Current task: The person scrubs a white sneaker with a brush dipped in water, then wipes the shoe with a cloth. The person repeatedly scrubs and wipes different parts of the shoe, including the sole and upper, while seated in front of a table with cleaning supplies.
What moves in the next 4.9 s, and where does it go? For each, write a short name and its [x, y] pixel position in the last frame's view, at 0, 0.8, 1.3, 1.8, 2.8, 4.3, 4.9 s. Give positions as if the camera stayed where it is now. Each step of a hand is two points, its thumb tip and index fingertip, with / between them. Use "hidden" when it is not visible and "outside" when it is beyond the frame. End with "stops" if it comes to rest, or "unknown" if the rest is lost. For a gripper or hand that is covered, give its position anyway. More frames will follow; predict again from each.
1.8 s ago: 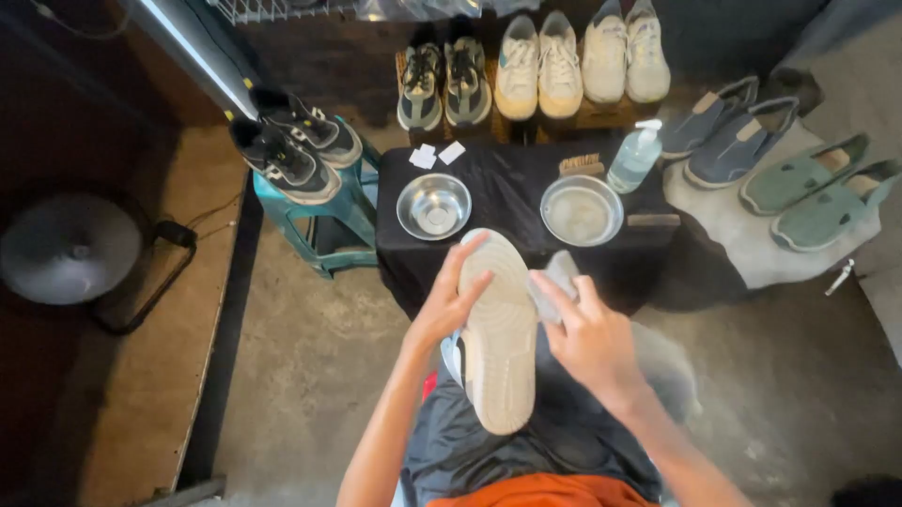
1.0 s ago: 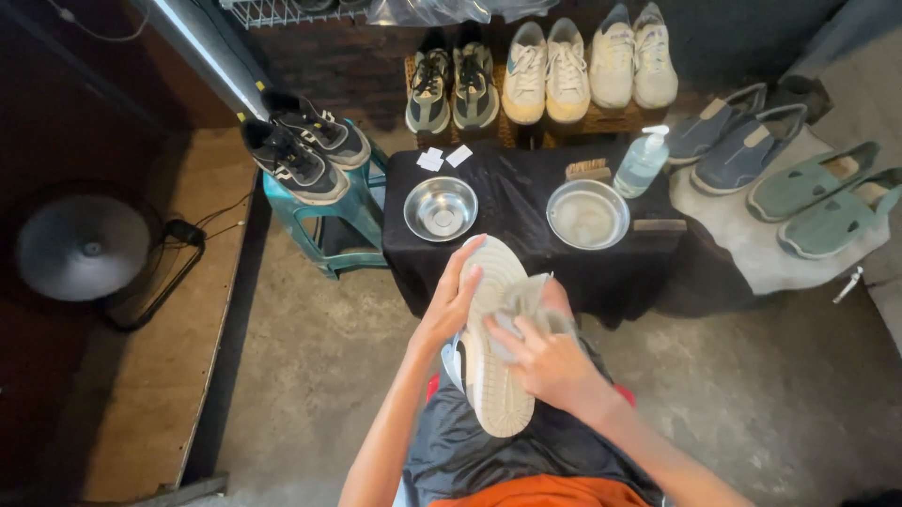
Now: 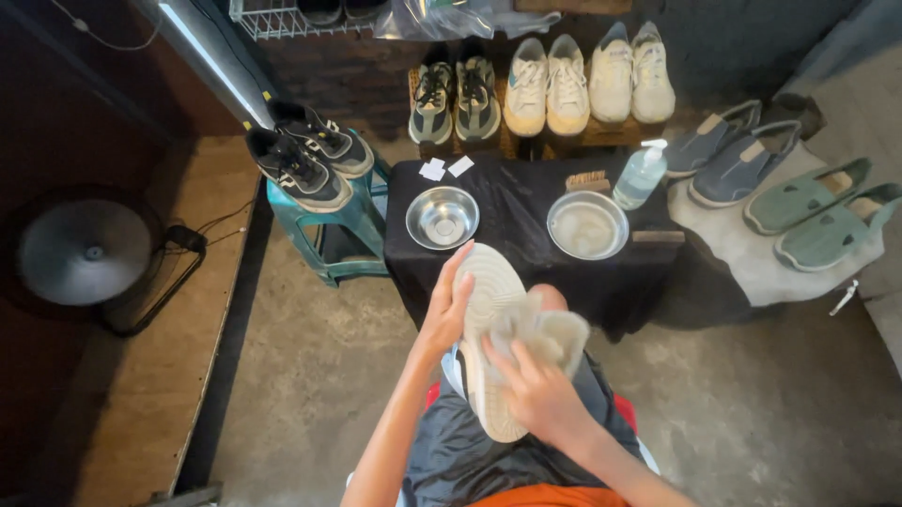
white and grey high-top sneaker: [488, 342] [516, 287] [540, 272] [508, 274] [501, 288] [505, 305] [502, 309]
grey cloth: [538, 338] [562, 432] stops
wooden scrub brush: [588, 182] [588, 182] [588, 182] [588, 182] [574, 151] [601, 208] [579, 242]
left hand: [468, 277]/[469, 245] [549, 244]/[517, 176] [480, 294]/[460, 258] [489, 279]/[480, 248] [486, 284]/[471, 263] [494, 305]/[506, 291] [485, 307]/[502, 285]
right hand: [506, 382]/[485, 341] [507, 324]/[544, 272] [565, 282]/[539, 275] [517, 288]/[499, 285] [557, 170]/[585, 150] [580, 209]/[614, 190] [571, 244]/[582, 223]

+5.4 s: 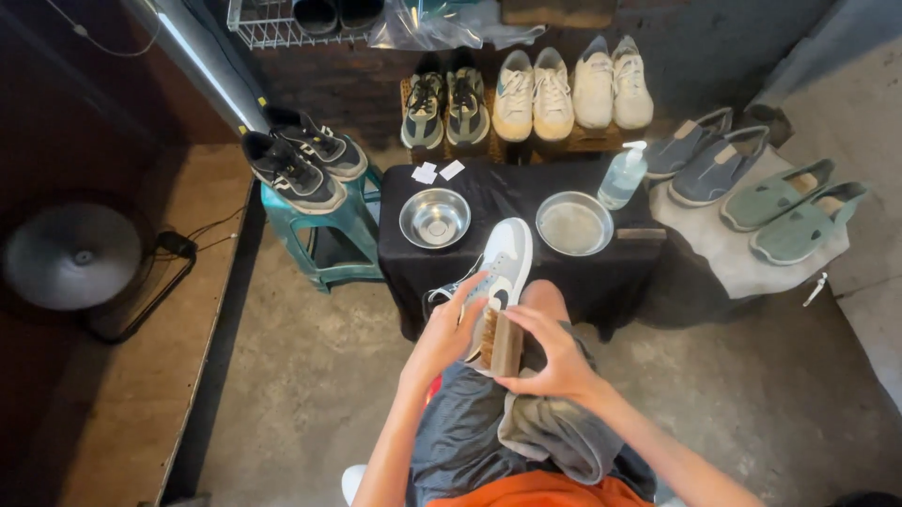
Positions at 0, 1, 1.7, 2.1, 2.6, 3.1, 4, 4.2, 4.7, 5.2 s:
wooden scrub brush: [502, 342] [506, 307] [505, 311] [507, 316] [519, 290] [518, 284] [512, 330] [498, 351] [508, 342] [522, 335]
left hand: [482, 307]/[488, 279] [488, 300]/[494, 276] [497, 339]/[486, 253] [496, 342]/[489, 260] [511, 346]/[496, 267] [504, 346]/[490, 261] [479, 305]/[483, 263] [481, 304]/[489, 265] [486, 301]/[498, 269] [482, 296]/[493, 271]
right hand: [491, 383]/[503, 313] [489, 335]/[505, 279] [490, 335]/[499, 277] [489, 351]/[493, 282] [492, 290]/[517, 262] [490, 285]/[516, 252] [488, 358]/[508, 296] [464, 386]/[482, 322] [465, 371]/[503, 322] [486, 361]/[525, 310]

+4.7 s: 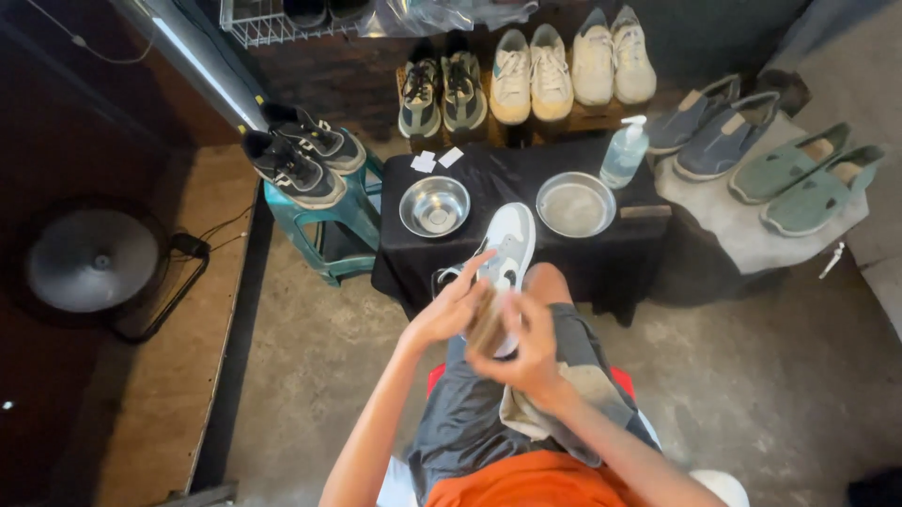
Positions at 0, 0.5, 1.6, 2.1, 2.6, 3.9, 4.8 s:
white and grey high-top sneaker: [499, 276] [498, 268] [498, 269] [498, 270] [491, 271] [478, 283] [481, 276]
wooden scrub brush: [489, 323] [506, 314] [492, 333] [499, 362] [498, 342] [507, 273] [524, 252]
left hand: [483, 283]/[495, 249] [479, 277]/[490, 252] [478, 274]/[493, 249] [476, 276]/[489, 255] [470, 285]/[478, 250] [469, 294]/[481, 253] [499, 289]/[502, 235]
right hand: [465, 353]/[500, 303] [487, 342]/[523, 290] [481, 365]/[497, 318] [493, 396]/[488, 348] [489, 382]/[502, 320] [496, 304]/[494, 246] [520, 285]/[511, 234]

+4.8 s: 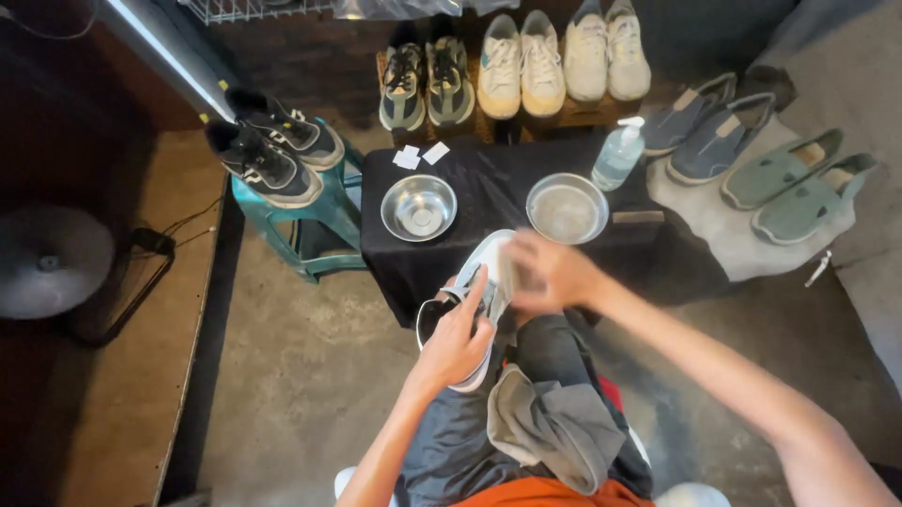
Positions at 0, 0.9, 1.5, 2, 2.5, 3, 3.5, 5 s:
white and grey high-top sneaker: [472, 303] [473, 298] [473, 296] [479, 302] [475, 306] [475, 308] [479, 308] [493, 311]
wooden scrub brush: [516, 270] [519, 257] [508, 252] [519, 233] [503, 256] [497, 269] [499, 249] [592, 267]
left hand: [491, 318]/[495, 258] [501, 304]/[490, 260] [516, 304]/[498, 260] [527, 309]/[500, 257] [529, 313]/[502, 264] [533, 313]/[498, 272] [533, 320]/[508, 292] [462, 300]/[475, 300]
right hand: [512, 305]/[503, 251] [511, 282]/[506, 230] [496, 269]/[498, 218] [501, 259]/[511, 208] [496, 275]/[486, 229] [491, 295]/[484, 249] [483, 266]/[491, 224] [629, 265]/[595, 246]

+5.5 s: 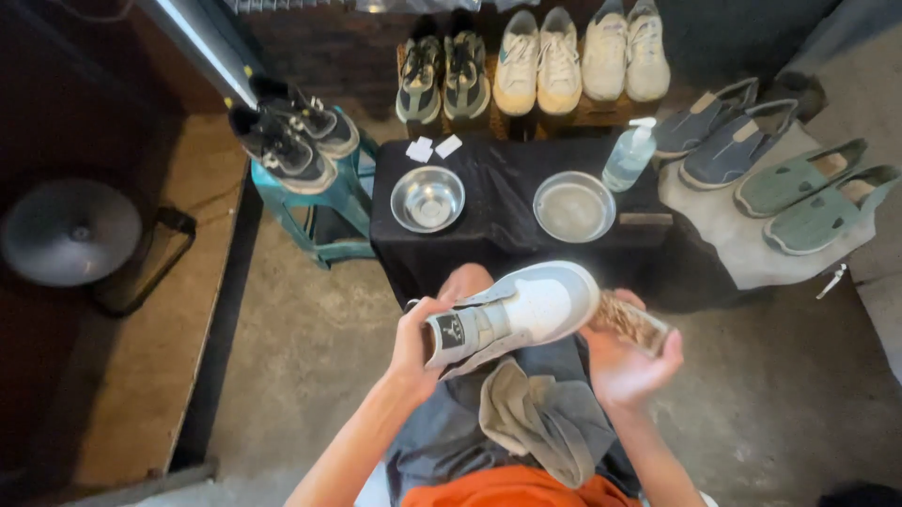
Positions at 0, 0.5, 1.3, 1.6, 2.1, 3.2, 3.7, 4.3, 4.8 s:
white and grey high-top sneaker: [507, 313] [469, 297] [472, 310] [467, 310] [467, 312] [468, 297] [476, 307] stops
wooden scrub brush: [630, 323] [538, 369] [569, 208] [571, 205] [581, 206] [489, 315] [523, 228] [516, 218] [487, 259]
left hand: [450, 305]/[448, 316] [482, 282]/[487, 279] [494, 290]/[509, 240] [487, 289]/[492, 226] [482, 275]/[482, 232] [484, 262]/[483, 220] [479, 275]/[487, 228] [479, 278]/[485, 223] [468, 285]/[480, 219]
right hand: [676, 330]/[618, 297] [567, 362]/[530, 348] [548, 222]/[575, 192] [556, 213]/[585, 186] [564, 210]/[593, 181] [482, 357]/[483, 290] [506, 247]/[535, 202] [500, 223]/[531, 194] [468, 294]/[487, 226]

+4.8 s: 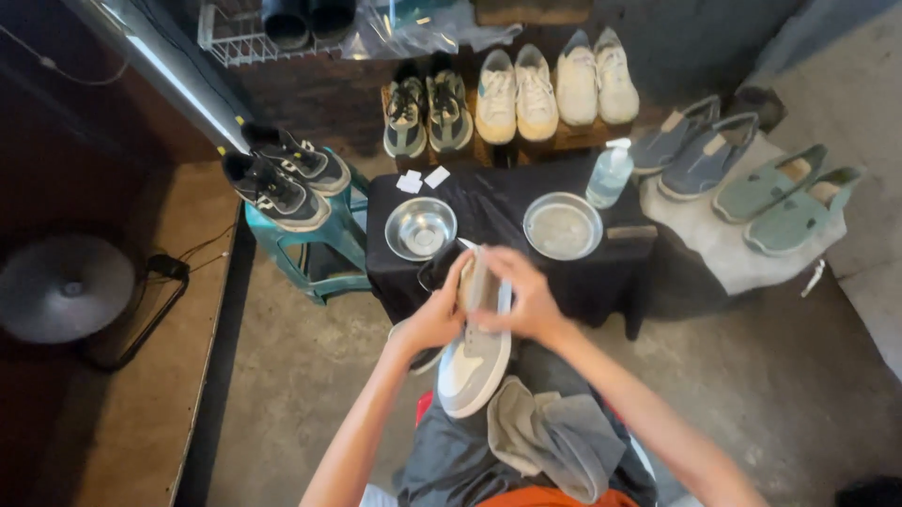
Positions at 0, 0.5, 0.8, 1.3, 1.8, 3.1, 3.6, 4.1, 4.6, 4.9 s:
wooden scrub brush: [482, 286] [484, 315] [487, 317] [487, 304] [487, 341] [492, 346] [492, 354] [491, 345] [484, 361] [473, 376]
left hand: [466, 312]/[473, 248] [468, 295]/[472, 252] [472, 297]/[476, 252] [470, 293]/[478, 250] [473, 303]/[480, 260] [476, 305]/[478, 258] [473, 305]/[474, 258] [474, 301]/[475, 253] [472, 303]/[474, 257] [481, 305]/[489, 258]
right hand: [467, 321]/[480, 254] [473, 350]/[485, 289] [480, 349]/[493, 288] [476, 339]/[491, 275] [471, 374]/[482, 306] [477, 386]/[487, 320] [485, 391]/[479, 329] [472, 371]/[488, 311] [473, 398]/[475, 333] [451, 409]/[460, 344]

